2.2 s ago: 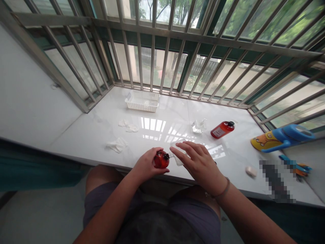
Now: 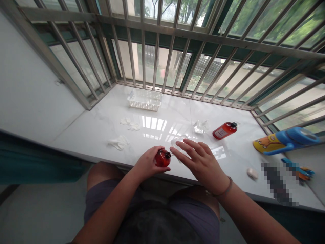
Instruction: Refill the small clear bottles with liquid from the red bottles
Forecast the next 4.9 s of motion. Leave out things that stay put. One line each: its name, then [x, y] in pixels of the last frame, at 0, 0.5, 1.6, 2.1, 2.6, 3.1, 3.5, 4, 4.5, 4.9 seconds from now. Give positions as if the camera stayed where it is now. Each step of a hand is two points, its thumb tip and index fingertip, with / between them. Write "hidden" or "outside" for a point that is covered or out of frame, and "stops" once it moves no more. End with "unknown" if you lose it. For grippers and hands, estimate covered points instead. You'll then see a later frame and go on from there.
right hand: [185, 156]/[171, 150] [184, 155]/[171, 150] [183, 156]/[170, 150] [179, 161]/[175, 142] [179, 165]/[183, 146] [181, 163]/[179, 144] [180, 162]/[175, 145] [180, 161]/[173, 145] [180, 160]/[171, 145] [180, 159]/[169, 145]

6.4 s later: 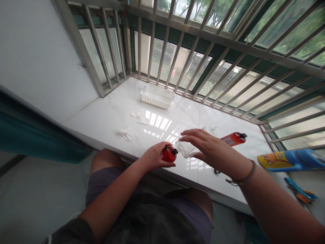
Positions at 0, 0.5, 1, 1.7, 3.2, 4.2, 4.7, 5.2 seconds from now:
red bottle: [169, 155] [169, 154] [169, 154] [168, 148] [176, 146] stops
small clear square bottle: [187, 148] [186, 148] [185, 148] [194, 151] [196, 157] stops
black bottle cap: [217, 171] [217, 171] [217, 171] [217, 171] [215, 167] [211, 171] [221, 171] [203, 158]
left hand: [175, 167]/[172, 146] [175, 167]/[172, 146] [175, 167]/[171, 145] [176, 159]/[170, 141] [197, 176]/[203, 176] [201, 182]/[202, 179] [197, 175]/[200, 173] [190, 169]/[196, 163]
right hand: [192, 153]/[180, 142] [192, 151]/[178, 143] [191, 151]/[177, 143] [192, 157]/[197, 142] [215, 169]/[217, 167] [213, 172]/[211, 167] [224, 172]/[220, 169] [204, 161]/[204, 154]

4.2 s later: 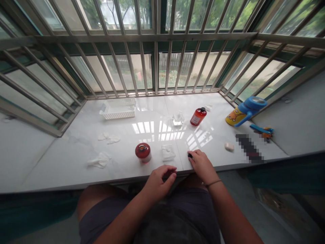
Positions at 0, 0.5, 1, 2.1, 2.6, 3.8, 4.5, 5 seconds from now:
black bottle cap: [190, 155] [198, 150] [174, 150] [141, 148] stops
left hand: [175, 175]/[177, 170] [170, 171]/[173, 167] [168, 165]/[171, 157] [145, 155]/[138, 143] [142, 162]/[138, 154] [79, 156]/[79, 157] [137, 159]/[129, 142] [148, 155]/[144, 143]
right hand: [191, 156]/[188, 152] [198, 151]/[198, 149] [174, 153]/[173, 146] [145, 153]/[139, 142] [194, 156]/[192, 156] [164, 173]/[159, 172] [148, 155]/[144, 150] [144, 153]/[141, 148]

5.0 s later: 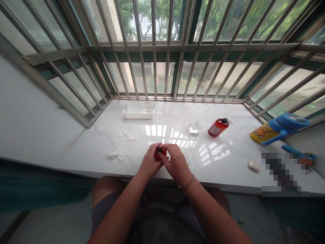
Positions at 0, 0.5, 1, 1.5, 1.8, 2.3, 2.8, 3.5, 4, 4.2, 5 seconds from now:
red bottle: [160, 154] [160, 153] [160, 153] [160, 154] [160, 154] [159, 159] [196, 143] [232, 148] stops
small clear square bottle: [184, 159] [184, 159] [184, 159] [184, 159] [184, 159] [184, 159] [184, 159] [184, 159] [184, 159] [184, 159] [173, 166]
black bottle cap: [159, 150] [159, 150] [159, 149] [159, 150] [159, 150] [159, 155] [207, 139] [242, 144] stops
white pump top: [112, 157] [112, 157] [112, 157] [112, 157] [112, 157] [112, 157] [112, 157] [109, 156] [111, 154] [117, 151] [160, 160]
left hand: [165, 157]/[162, 145] [166, 157]/[161, 144] [166, 157]/[161, 144] [167, 157]/[161, 144] [167, 158]/[161, 144] [161, 163]/[154, 146] [141, 154]/[141, 152] [108, 158]/[109, 153] [111, 155]/[110, 150] [117, 152]/[115, 146] [156, 162]/[157, 157]
right hand: [162, 154]/[160, 149] [163, 159]/[168, 146] [162, 159]/[168, 143] [163, 161]/[169, 144] [163, 165]/[169, 148] [155, 165]/[161, 146] [189, 147]/[204, 133] [225, 144]/[245, 143] [206, 155]/[214, 143] [181, 166]/[188, 149] [169, 173]/[175, 158]

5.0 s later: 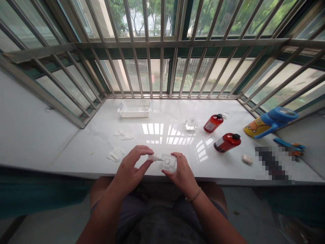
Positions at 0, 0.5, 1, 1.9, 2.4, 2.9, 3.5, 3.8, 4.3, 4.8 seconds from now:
small clear square bottle: [169, 163] [163, 166] [165, 166] [159, 163] [158, 162] [161, 168] [184, 159] [202, 146] [198, 147] [198, 147]
white pump top: [154, 158] [161, 164] [166, 161] [164, 157] [163, 157] [168, 162] [186, 154] [206, 142] [201, 144] [201, 144]
left hand: [151, 160]/[152, 154] [161, 175]/[162, 155] [168, 179]/[165, 155] [164, 171]/[160, 152] [163, 170]/[158, 152] [165, 175]/[163, 157] [172, 176]/[166, 153] [158, 168]/[163, 166] [144, 160]/[145, 163] [137, 159]/[138, 162]
right hand: [166, 170]/[171, 155] [161, 174]/[166, 158] [162, 177]/[168, 154] [171, 170]/[178, 151] [170, 170]/[180, 152] unknown

